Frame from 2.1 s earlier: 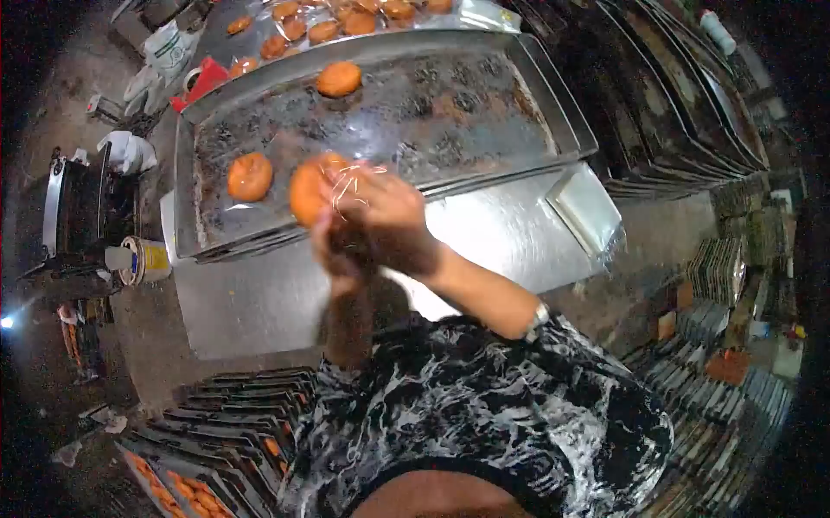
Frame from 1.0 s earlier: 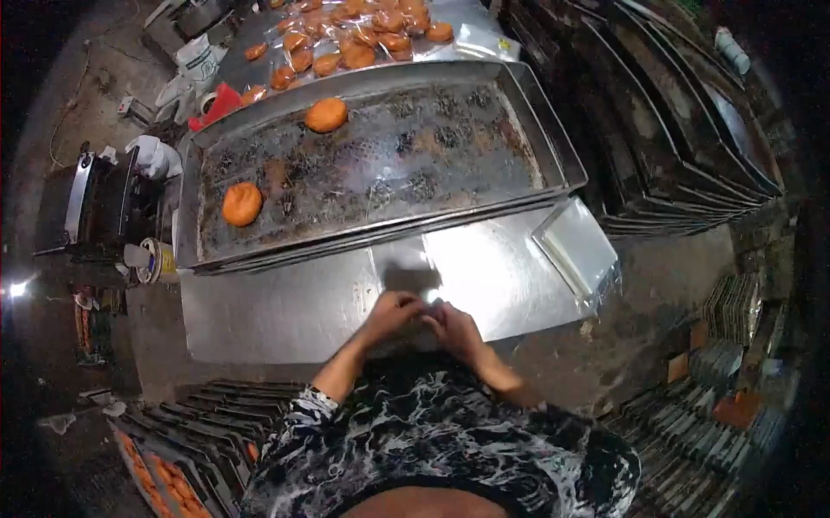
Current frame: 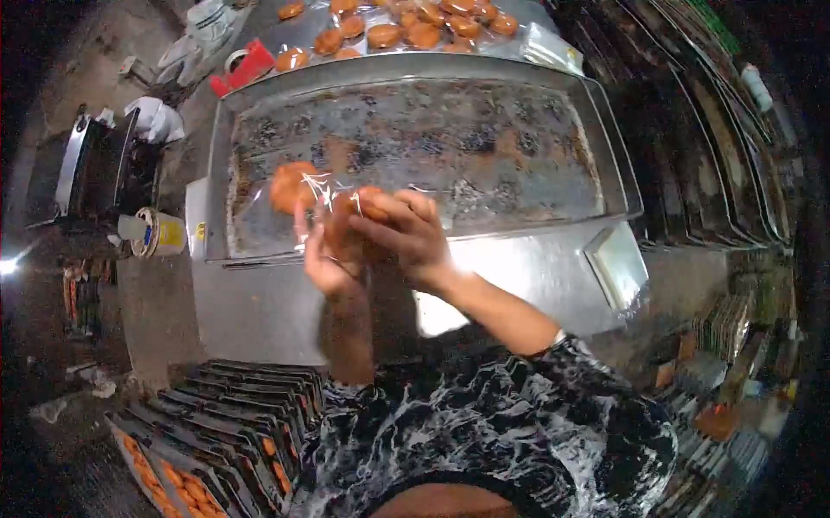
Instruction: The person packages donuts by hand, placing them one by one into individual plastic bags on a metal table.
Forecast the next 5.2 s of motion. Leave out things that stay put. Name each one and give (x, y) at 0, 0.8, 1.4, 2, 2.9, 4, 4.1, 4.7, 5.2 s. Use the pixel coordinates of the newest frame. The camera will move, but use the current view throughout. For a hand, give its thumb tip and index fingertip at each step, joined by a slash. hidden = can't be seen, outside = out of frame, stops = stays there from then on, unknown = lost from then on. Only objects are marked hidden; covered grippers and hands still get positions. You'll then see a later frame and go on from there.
round golden donut: (293, 186) (293, 186) (293, 186) (287, 190) (455, 199) hidden hidden hidden hidden
clear plastic bag: hidden (468, 282) (492, 292) (251, 300) (480, 195) hidden hidden hidden hidden
left hand: (303, 228)/(299, 206) (461, 310)/(461, 302) (510, 322)/(507, 315) (230, 296)/(231, 276) (474, 273)/(456, 241) (406, 269)/(379, 254) (399, 289)/(375, 272) (433, 284)/(419, 258) (539, 271)/(543, 229)
right hand: (380, 247)/(363, 224) (477, 316)/(473, 298) (518, 321)/(522, 321) (299, 224)/(296, 184) (489, 193)/(491, 178) (463, 266)/(472, 255) (458, 272)/(465, 256) (596, 294)/(591, 289) (587, 276)/(583, 273)

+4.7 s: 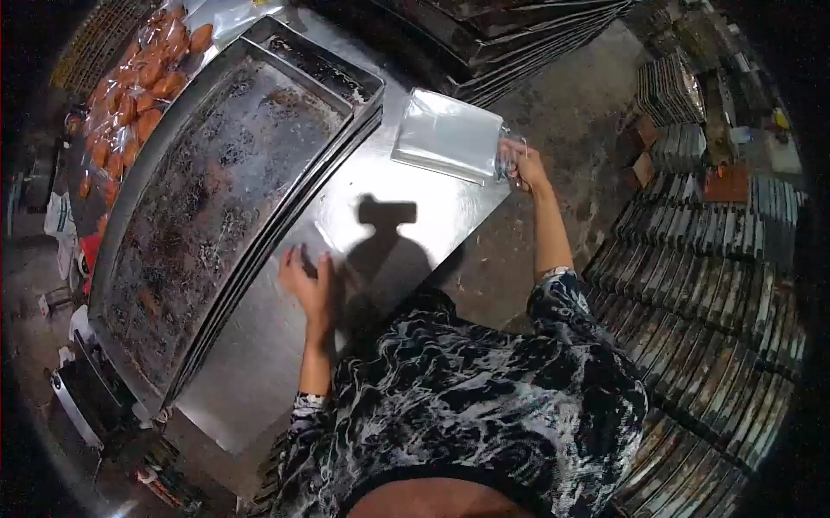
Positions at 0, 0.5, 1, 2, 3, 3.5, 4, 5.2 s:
bunch of clear plastic bags: (447, 133) (450, 132) (518, 164) (374, 215) (374, 215) (370, 214) (336, 258) (270, 271)
left hand: (328, 256)/(302, 244) (427, 167)/(400, 127) (418, 163)/(384, 124) (399, 231)/(400, 230) (412, 263)/(411, 246) (360, 227)/(358, 218) (358, 221)/(352, 189) (309, 395)/(307, 390)
right hand: (510, 145)/(503, 143) (488, 134)/(483, 135) (546, 169)/(540, 165) (431, 251)/(430, 256) (416, 232)/(430, 215) (398, 197)/(409, 181) (371, 204)/(360, 192) (281, 450)/(263, 453)

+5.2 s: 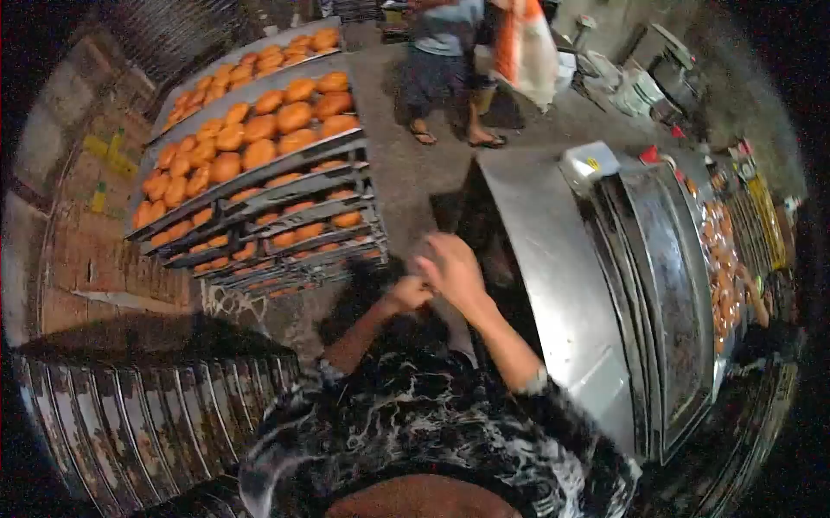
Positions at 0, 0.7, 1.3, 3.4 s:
metal tray of donuts: (244, 153) (263, 185) (429, 192) (610, 262)
left hand: (436, 292)/(438, 288) (356, 310)/(362, 313) (464, 237)/(469, 246) (467, 327)/(476, 326)
right hand: (422, 256)/(429, 234) (318, 236)/(339, 232) (433, 350)/(461, 395) (508, 352)/(516, 330)

